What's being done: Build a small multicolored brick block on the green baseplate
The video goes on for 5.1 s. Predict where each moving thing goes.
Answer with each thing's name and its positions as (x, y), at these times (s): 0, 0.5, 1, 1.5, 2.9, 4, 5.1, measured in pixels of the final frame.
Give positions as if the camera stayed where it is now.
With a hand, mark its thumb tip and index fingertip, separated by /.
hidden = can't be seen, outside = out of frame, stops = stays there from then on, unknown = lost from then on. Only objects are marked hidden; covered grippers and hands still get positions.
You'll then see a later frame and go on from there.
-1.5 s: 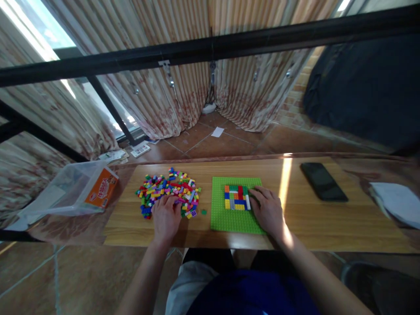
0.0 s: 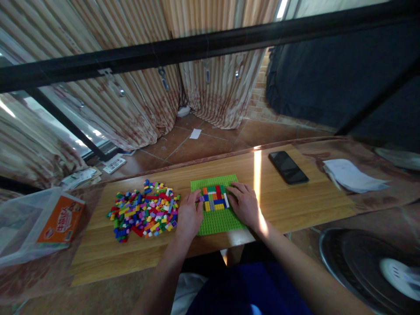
left hand: (200, 201)/(202, 192) (202, 200)/(204, 192) (201, 200)/(203, 190) (206, 193)/(202, 187) (207, 207)/(207, 193) (211, 211)/(208, 195) (212, 211)/(208, 196)

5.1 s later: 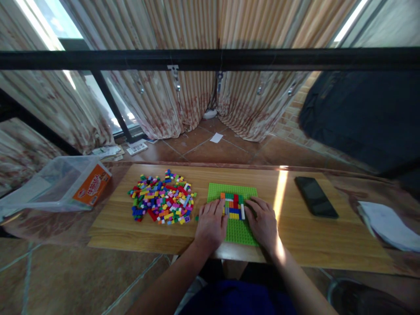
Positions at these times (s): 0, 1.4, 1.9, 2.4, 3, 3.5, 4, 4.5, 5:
blue brick: hidden hidden hidden hidden hidden hidden (206, 198) (225, 204) (227, 201)
left hand: (226, 217)/(225, 200) (226, 217)/(225, 200) (226, 216)/(225, 200) (226, 217)/(225, 201) (164, 205)/(163, 194) (159, 187)/(160, 185) (202, 199)/(206, 197) (223, 208)/(227, 202) (229, 205)/(226, 202)

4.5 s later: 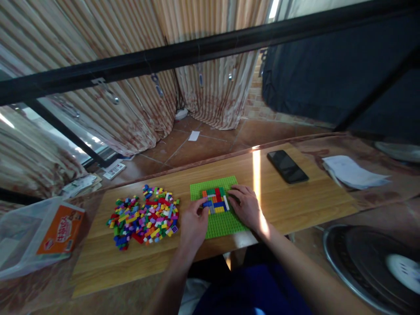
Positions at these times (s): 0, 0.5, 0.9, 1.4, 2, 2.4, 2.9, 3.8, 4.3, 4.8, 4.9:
left hand: (206, 207)/(209, 200) (212, 202)/(209, 199) (214, 203)/(209, 207) (214, 199)/(200, 188) (213, 197)/(203, 189) (207, 194)/(205, 189) (208, 194)/(207, 191) (210, 201)/(206, 191) (211, 201)/(207, 192) (197, 211)/(195, 198) (183, 218)/(183, 206)

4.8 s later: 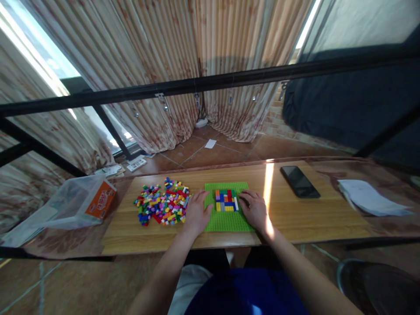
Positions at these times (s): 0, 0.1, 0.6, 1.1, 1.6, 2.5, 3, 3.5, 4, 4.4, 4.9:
small dark brick: hidden hidden hidden (136, 212) (137, 211) (219, 197) (224, 197) hidden hidden hidden hidden
left hand: (210, 205)/(209, 194) (197, 207)/(198, 197) (138, 220)/(136, 214) (139, 212)/(138, 207) (144, 208)/(145, 202) (223, 199)/(225, 192) (225, 200)/(225, 193) (225, 196)/(227, 195) (229, 210)/(227, 195) (230, 209)/(227, 195) (233, 210)/(228, 195)

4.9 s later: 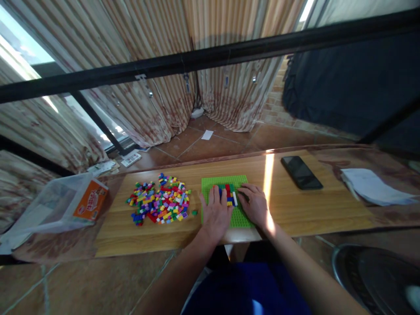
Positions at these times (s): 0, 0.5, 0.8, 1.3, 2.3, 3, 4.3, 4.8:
small purple brick: hidden hidden hidden hidden (211, 200) (226, 191) hidden hidden
left hand: (232, 207)/(226, 191) (213, 214)/(208, 198) (173, 218)/(170, 208) (183, 221)/(181, 214) (211, 202)/(214, 199) (227, 193)/(231, 185) (228, 202)/(230, 192) (225, 202)/(230, 192)

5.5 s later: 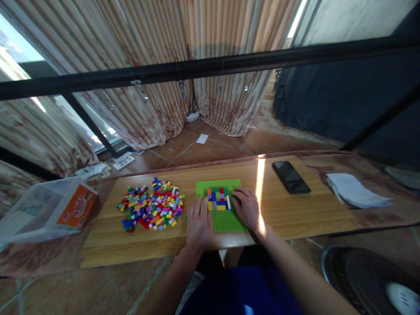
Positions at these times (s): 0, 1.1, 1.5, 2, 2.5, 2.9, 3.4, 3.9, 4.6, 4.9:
thin pale pink brick: hidden hidden hidden (172, 205) (171, 203) (195, 204) (218, 201) (223, 200) hidden hidden
left hand: (209, 213)/(209, 199) (179, 219)/(186, 205) (150, 196)/(157, 189) (169, 208)/(174, 204) (169, 204)/(173, 203) (195, 204)/(196, 206) (218, 202)/(220, 203) (224, 200)/(225, 200) stops

